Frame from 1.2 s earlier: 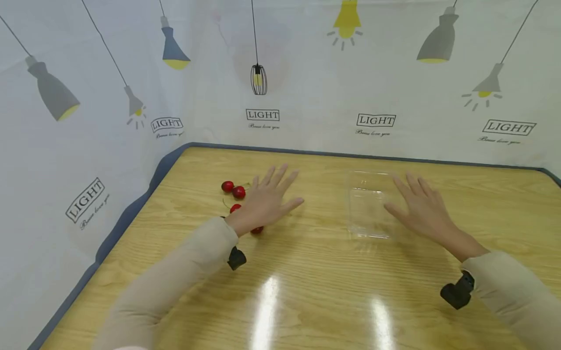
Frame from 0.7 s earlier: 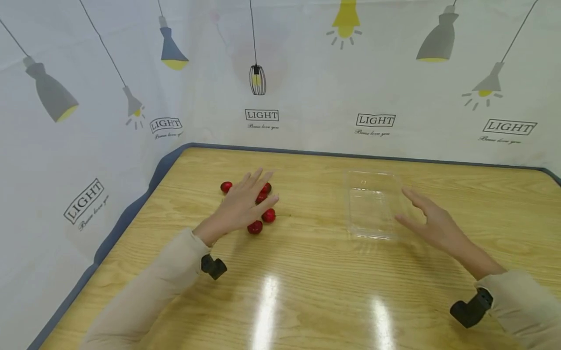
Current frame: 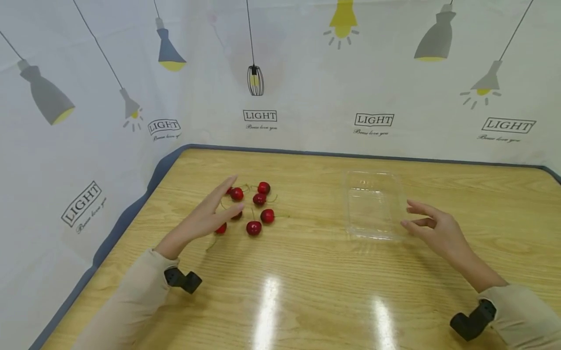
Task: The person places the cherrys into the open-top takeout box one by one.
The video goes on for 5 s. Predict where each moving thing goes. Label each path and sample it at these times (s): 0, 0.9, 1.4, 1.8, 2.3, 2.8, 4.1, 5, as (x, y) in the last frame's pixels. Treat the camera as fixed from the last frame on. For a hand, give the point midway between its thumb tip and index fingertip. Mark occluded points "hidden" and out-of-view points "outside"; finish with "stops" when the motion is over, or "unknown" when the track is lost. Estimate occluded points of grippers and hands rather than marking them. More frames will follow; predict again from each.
left hand: (244, 188) (224, 197) (214, 206) (214, 217) (218, 232) (219, 236) (218, 241) (216, 242)

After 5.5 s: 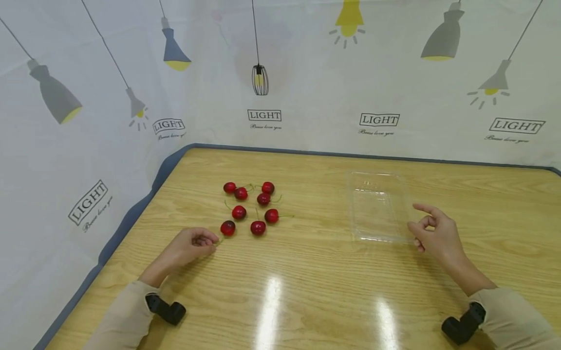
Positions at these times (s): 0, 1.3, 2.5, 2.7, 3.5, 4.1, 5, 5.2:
red cherry with stem: (228, 228) (230, 230) (233, 230) (233, 230) (226, 229) (226, 216) (243, 209) (251, 207)
left hand: (220, 241) (221, 240) (219, 233) (220, 233) (216, 219) (216, 205) (240, 196) (249, 195)

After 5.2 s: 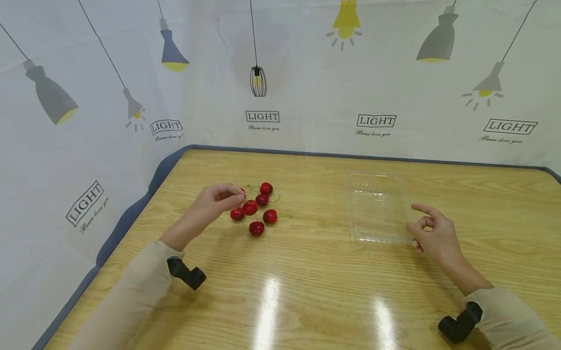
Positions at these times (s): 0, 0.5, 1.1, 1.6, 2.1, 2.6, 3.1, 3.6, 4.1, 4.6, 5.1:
red cherry with stem: (250, 207) (269, 203) (290, 202) (313, 206) (333, 206) (344, 195) (356, 195) (370, 193) (375, 194) (380, 199) (384, 204)
left hand: (247, 196) (267, 192) (287, 192) (309, 195) (329, 196) (340, 184) (354, 183) (368, 180) (373, 180) (378, 186) (382, 190)

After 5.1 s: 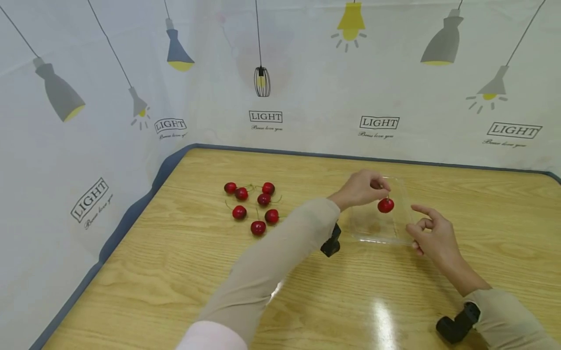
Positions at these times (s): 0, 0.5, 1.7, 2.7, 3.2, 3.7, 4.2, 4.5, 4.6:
red cherry with stem: (386, 205) (387, 210) (392, 220) stops
left hand: (384, 191) (384, 196) (389, 204) (386, 201) (381, 194) (372, 189) (367, 191) (359, 192) (358, 192)

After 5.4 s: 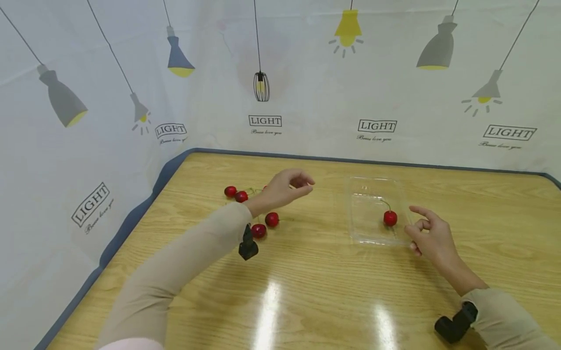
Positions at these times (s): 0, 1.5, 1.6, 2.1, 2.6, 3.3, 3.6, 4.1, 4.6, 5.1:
red cherry with stem: (272, 220) hidden hidden hidden hidden hidden hidden (275, 226) (278, 223) (284, 227)
left hand: (313, 186) (290, 210) (289, 210) (291, 213) (293, 220) (295, 224) (294, 222) (296, 216) (296, 212) (295, 211)

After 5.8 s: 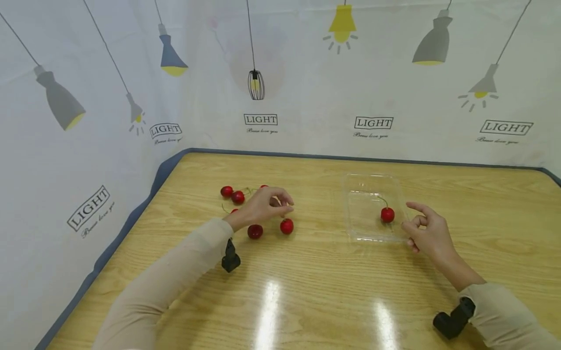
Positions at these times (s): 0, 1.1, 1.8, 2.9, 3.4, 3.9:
red cherry with stem: (287, 227) (289, 217) (300, 206) (315, 191) (323, 191) (329, 186)
left hand: (292, 207) (297, 197) (307, 186) (319, 173) (329, 173) (335, 168)

